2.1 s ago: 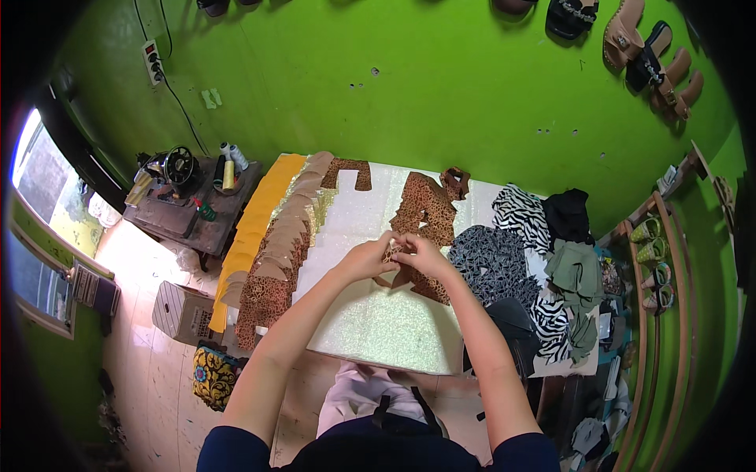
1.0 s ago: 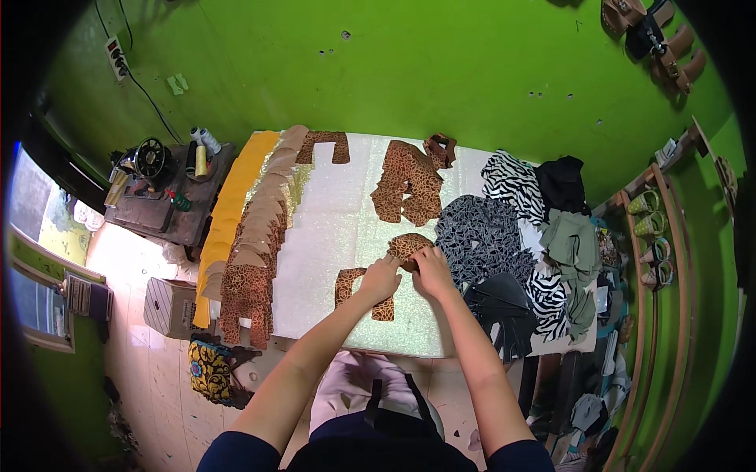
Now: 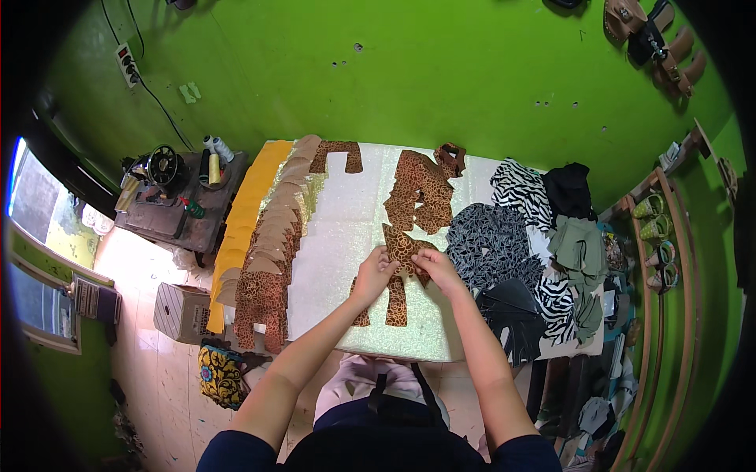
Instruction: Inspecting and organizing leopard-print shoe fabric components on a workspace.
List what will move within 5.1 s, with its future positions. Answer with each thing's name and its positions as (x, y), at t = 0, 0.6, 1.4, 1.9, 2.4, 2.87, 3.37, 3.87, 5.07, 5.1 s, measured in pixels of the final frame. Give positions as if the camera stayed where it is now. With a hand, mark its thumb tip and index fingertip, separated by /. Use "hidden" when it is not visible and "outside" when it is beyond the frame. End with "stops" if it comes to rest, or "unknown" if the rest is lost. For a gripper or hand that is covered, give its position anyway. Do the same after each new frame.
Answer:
leopard-print U-shaped fabric piece: (387, 283) (387, 283) (379, 287) (378, 288) (375, 287) (379, 291) (349, 215) (340, 159) stops
leopard-print half-moon fabric piece: (399, 247) (378, 251) (380, 281) (379, 282) (375, 281) (380, 287) (350, 212) (341, 156) stops
left hand: (397, 262)/(389, 248) (381, 262)/(379, 262) (365, 287)/(357, 292) (365, 291)/(356, 291) (362, 291)/(361, 273) (362, 293)/(362, 289) (338, 221)/(331, 219) (328, 167)/(323, 166) (410, 180)/(412, 164) (406, 186)/(410, 170)
right hand: (413, 257)/(414, 263) (396, 261)/(397, 257) (393, 287)/(397, 284) (395, 287)/(398, 278) (384, 306)/(386, 280) (391, 294)/(394, 279) (367, 224)/(368, 219) (358, 165)/(364, 159) (425, 177)/(426, 165) (424, 178)/(424, 166)

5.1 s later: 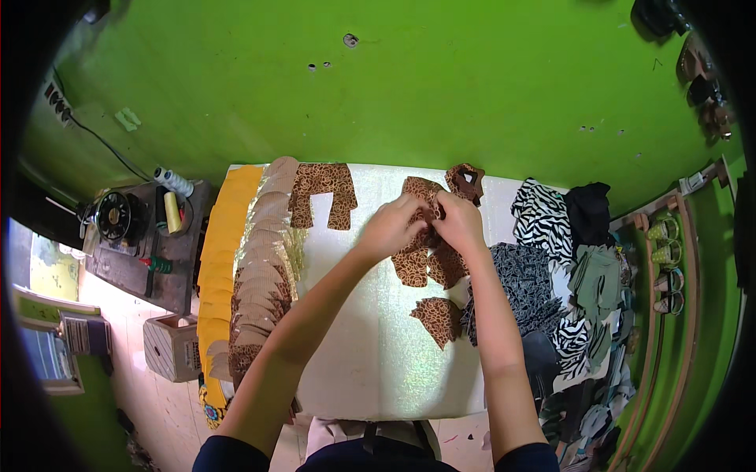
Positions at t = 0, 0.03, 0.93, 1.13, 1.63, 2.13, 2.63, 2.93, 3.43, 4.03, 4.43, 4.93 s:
leopard-print U-shaped fabric piece: (430, 217) (425, 223) (388, 332) (394, 330) (393, 334) (393, 334) (389, 336) (390, 336) (386, 339) (392, 340) (348, 274) (324, 195)
leopard-print half-moon fabric piece: hidden hidden (440, 306) (432, 304) (437, 314) (402, 324) (388, 331) (389, 331) (387, 334) (391, 335) (347, 269) (323, 189)
left hand: (422, 226)/(424, 204) (416, 233)/(420, 210) (371, 326)/(363, 310) (387, 322)/(382, 306) (430, 314)/(431, 310) (383, 326)/(383, 324) (373, 334)/(364, 335) (373, 335)/(366, 334) (373, 337)/(364, 334) (375, 338)/(374, 331) (330, 277)/(324, 271) (305, 200)/(298, 189)
right hand: (440, 217)/(442, 204) (439, 220)/(440, 206) (406, 325)/(409, 311) (435, 305)/(443, 292) (445, 305)/(442, 296) (413, 323)/(414, 317) (402, 331)/(407, 328) (405, 333)/(409, 326) (396, 362)/(398, 338) (406, 340)/(408, 321) (366, 275)/(367, 264) (350, 194)/(355, 183)

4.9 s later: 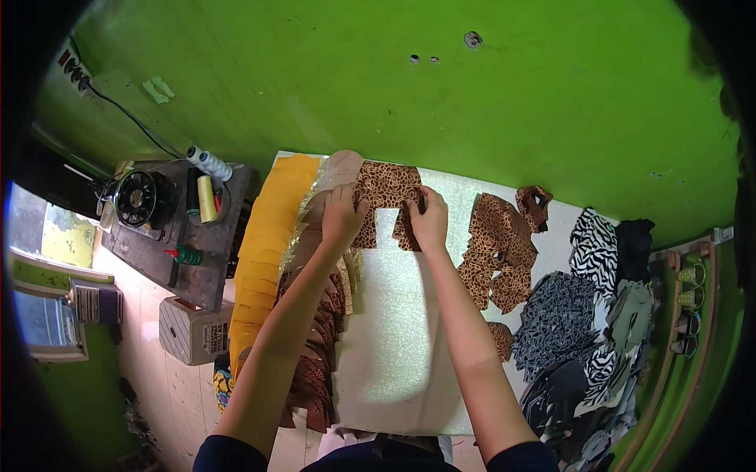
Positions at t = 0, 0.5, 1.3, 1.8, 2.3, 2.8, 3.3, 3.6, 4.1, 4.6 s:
leopard-print U-shaped fabric piece: hidden (514, 228) (536, 287) (472, 364) (441, 366) (447, 366) (447, 366) (447, 366) (447, 366) (441, 359)
leopard-print half-moon fabric piece: hidden hidden hidden hidden (486, 333) (486, 326) (519, 317) (471, 330) (444, 340) (438, 344)
left hand: (363, 202)/(356, 188) (452, 242)/(455, 231) (501, 266)/(503, 234) (447, 350)/(446, 339) (415, 355)/(413, 336) (468, 346)/(478, 326) (477, 337)/(481, 321) (469, 320)/(469, 325) (425, 341)/(421, 344) (423, 344)/(406, 348)
right hand: (415, 201)/(421, 190) (509, 240)/(531, 233) (551, 281)/(547, 279) (468, 354)/(489, 308) (451, 360)/(451, 347) (487, 322)/(493, 314) (520, 314)/(517, 316) (479, 345)/(481, 335) (450, 346)/(455, 348) (447, 350)/(456, 349)

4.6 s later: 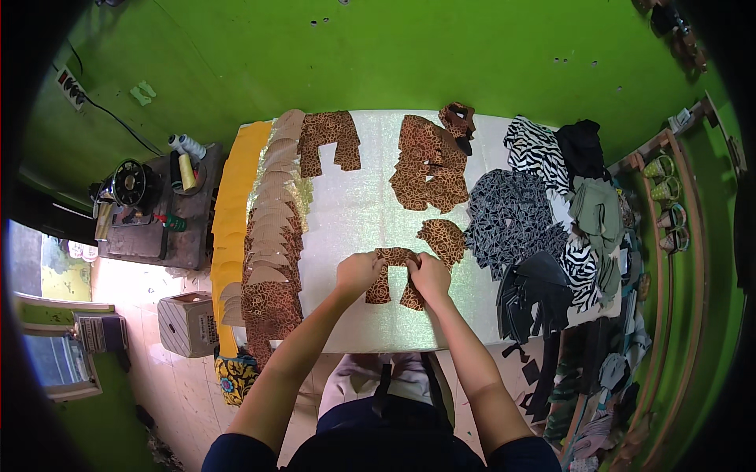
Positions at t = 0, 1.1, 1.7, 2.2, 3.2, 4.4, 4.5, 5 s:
leopard-print U-shaped fabric piece: (396, 261) (399, 262) (402, 264) (356, 205) (327, 146) stops
leopard-print half-moon fabric piece: (396, 255) (401, 256) (403, 258) (355, 199) (326, 140) stops
leopard-print U-shaped fabric piece: hidden hidden hidden hidden (436, 133) (394, 211) (388, 234) (394, 256)
left hand: (383, 261)/(369, 268) (382, 261)/(387, 242) (391, 263)/(390, 246) (346, 213)/(338, 207) (377, 142)/(376, 132) (373, 214)/(369, 221) (369, 237)/(364, 242) (375, 250)/(371, 241)
right hand: (408, 263)/(419, 263) (421, 266)/(427, 246) (416, 270)/(416, 245) (373, 205)/(372, 205) (432, 125)/(438, 118) (413, 211)/(414, 205) (406, 234)/(408, 228) (437, 240)/(450, 220)

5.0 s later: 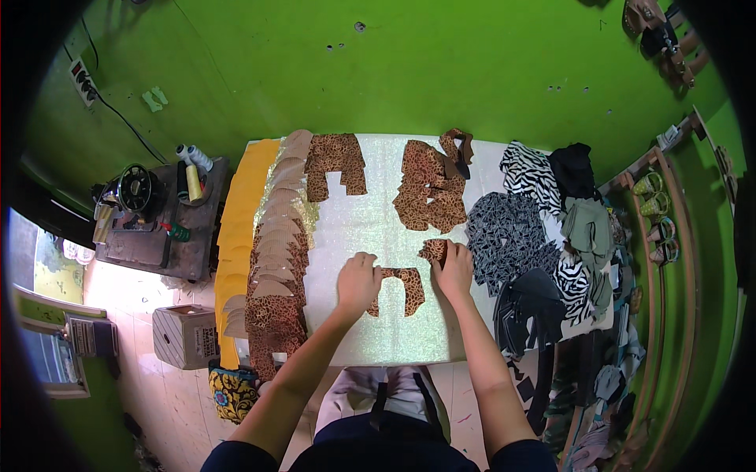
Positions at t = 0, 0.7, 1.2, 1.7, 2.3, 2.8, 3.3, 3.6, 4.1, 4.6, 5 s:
leopard-print U-shaped fabric piece: (396, 274) (401, 280) (387, 280) (388, 280) (366, 249) (334, 176) stops
leopard-print half-moon fabric piece: (436, 250) (418, 267) (388, 273) (389, 274) (364, 242) (332, 169) stops
leopard-print U-shaped fabric piece: hidden hidden hidden hidden hidden hidden hidden (434, 161) (429, 159) (424, 229) (402, 263)
left hand: (377, 268)/(373, 259) (407, 269)/(402, 265) (376, 278)/(370, 275) (370, 281)/(366, 271) (349, 253)/(344, 244) (317, 185)/(313, 173) (336, 190)/(339, 178) (394, 198)/(397, 184) (419, 177)/(406, 163) (407, 230)/(409, 223) (381, 265)/(379, 258)
right hand: (436, 259)/(448, 240) (420, 275)/(419, 261) (400, 275)/(401, 264) (403, 281)/(408, 268) (386, 247)/(385, 243) (354, 179)/(357, 169) (387, 174)/(395, 163) (445, 179)/(452, 168) (448, 168)/(446, 155) (427, 231)/(420, 202) (409, 267)/(406, 258)

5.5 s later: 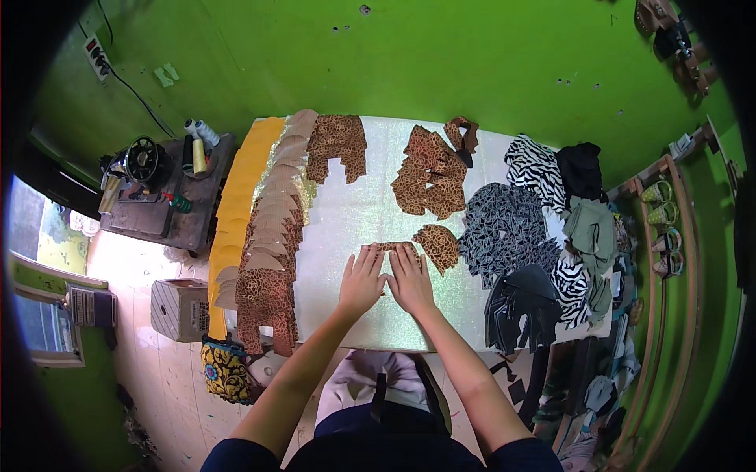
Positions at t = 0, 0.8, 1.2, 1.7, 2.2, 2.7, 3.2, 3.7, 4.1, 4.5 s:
leopard-print U-shaped fabric piece: (387, 248) (385, 252) (385, 252) (385, 252) (385, 252) (385, 252) (383, 255) (386, 255) (387, 252) (360, 210)
leopard-print half-moon fabric piece: (438, 244) (434, 241) (435, 240) (442, 246) (427, 238) (385, 245) (384, 251) (385, 250) (386, 249) (366, 217)
left hand: (384, 274)/(380, 251) (420, 271)/(418, 266) (432, 269)/(431, 262) (437, 249)/(433, 256) (429, 240)/(427, 239) (368, 254)/(366, 255) (367, 261)/(361, 260) (366, 261)/(366, 240) (368, 262)/(374, 244) (345, 224)/(343, 220)
right hand: (391, 273)/(397, 251) (440, 254)/(445, 244) (444, 250)/(448, 244) (455, 248)/(455, 249) (441, 252)/(439, 237) (404, 246)/(405, 244) (407, 252)/(411, 242) (394, 274)/(403, 248) (407, 254)/(403, 244) (378, 222)/(381, 216)

